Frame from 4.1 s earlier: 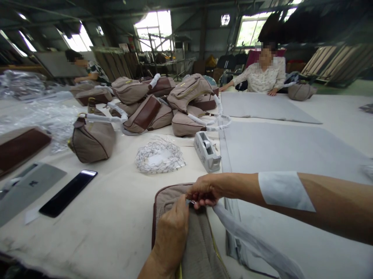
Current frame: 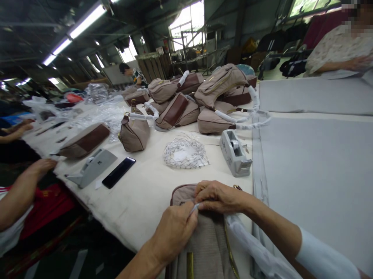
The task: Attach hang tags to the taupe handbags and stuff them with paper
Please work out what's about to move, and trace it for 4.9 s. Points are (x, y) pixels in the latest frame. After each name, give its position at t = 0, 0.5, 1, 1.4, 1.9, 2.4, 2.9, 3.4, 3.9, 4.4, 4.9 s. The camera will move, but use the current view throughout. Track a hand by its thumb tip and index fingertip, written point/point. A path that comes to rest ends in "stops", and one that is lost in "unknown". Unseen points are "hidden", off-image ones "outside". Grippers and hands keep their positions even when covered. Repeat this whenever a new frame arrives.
taupe handbag with wrapped strap: (203, 244) (200, 239) (199, 239) (201, 241) (200, 241) (200, 239) (198, 238) (198, 231) (196, 228) (193, 231) (196, 225)
white paper zipper-pull sleeve: (195, 208) (191, 202) (195, 202) (195, 200) (196, 201) (193, 197) (195, 197) (191, 198) (194, 198) stops
left hand: (195, 209)/(196, 218) (195, 204)/(196, 204) (201, 201)/(200, 206) (198, 197)/(195, 197) (198, 198)/(195, 198) (198, 198)/(196, 200) (202, 197)/(200, 201) (197, 196)/(192, 204) (191, 195)/(188, 202) (192, 189)/(190, 201) (195, 193)/(191, 202)
right hand: (197, 209)/(197, 212) (205, 200)/(203, 202) (207, 201)/(200, 204) (199, 204)/(196, 201) (198, 205)/(197, 201) (208, 205)/(206, 203) (207, 203)/(204, 203) (219, 193)/(214, 188) (244, 154)/(241, 157) (204, 196)/(202, 202) (218, 178)/(215, 182)

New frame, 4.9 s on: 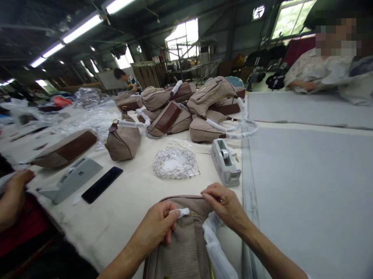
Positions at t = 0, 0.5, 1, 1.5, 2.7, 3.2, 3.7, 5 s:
taupe handbag with wrapped strap: (182, 246) (185, 236) (185, 237) (187, 243) (189, 249) (186, 263) (185, 268) (174, 269)
white paper zipper-pull sleeve: (181, 212) (182, 210) (181, 211) (182, 210) hidden (188, 214) (188, 216) (177, 209)
left hand: (183, 208)/(178, 218) (183, 207)/(178, 217) (182, 208)/(178, 217) (183, 211)/(182, 220) (184, 222)/(188, 215) (183, 217)/(187, 223) (182, 216)/(184, 223) (179, 208)/(172, 219)
right hand: (207, 191)/(205, 196) (234, 164)/(236, 166) (239, 175)/(241, 178) (237, 185)/(242, 187) unknown

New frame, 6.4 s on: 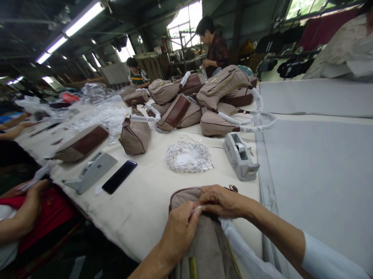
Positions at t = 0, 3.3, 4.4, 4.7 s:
taupe handbag with wrapped strap: (203, 242) (136, 109) stops
taupe handbag with wrapped strap: (223, 84) (222, 89) (209, 174) (201, 223)
white paper zipper-pull sleeve: (197, 209) (145, 127) stops
right hand: (201, 211)/(201, 215) (234, 118)/(238, 120) unknown

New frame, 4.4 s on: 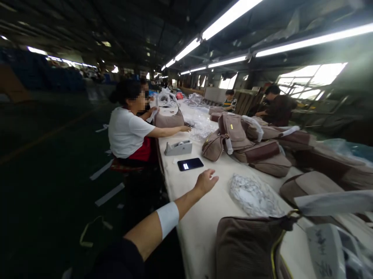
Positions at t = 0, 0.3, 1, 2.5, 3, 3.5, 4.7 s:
taupe handbag with wrapped strap: (300, 236) (267, 276) outside outside outside (279, 272) outside
white paper zipper-pull sleeve: (213, 176) (219, 179) hidden hidden hidden hidden outside
left hand: (218, 178)/(216, 173) (225, 182)/(224, 178) (293, 230)/(291, 222) (291, 233)/(293, 219) outside/(316, 260) outside/(315, 241) outside

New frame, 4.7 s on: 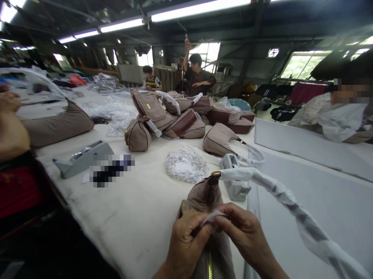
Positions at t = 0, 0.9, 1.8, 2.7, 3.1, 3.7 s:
taupe handbag with wrapped strap: (207, 236) (204, 231) (211, 234) (203, 248) (210, 253) (215, 250)
white paper zipper-pull sleeve: (212, 218) (188, 205) (203, 193) (200, 203) stops
left hand: (209, 225)/(212, 213) (188, 206)/(191, 208) (204, 193)/(206, 190) (202, 194)/(201, 201) (206, 209)/(210, 211) (204, 208)/(205, 206)
right hand: (220, 216)/(216, 214) (213, 191)/(202, 191) (217, 197)/(217, 189) (212, 196)/(208, 196) (217, 211)/(205, 194) (209, 206)/(202, 205)

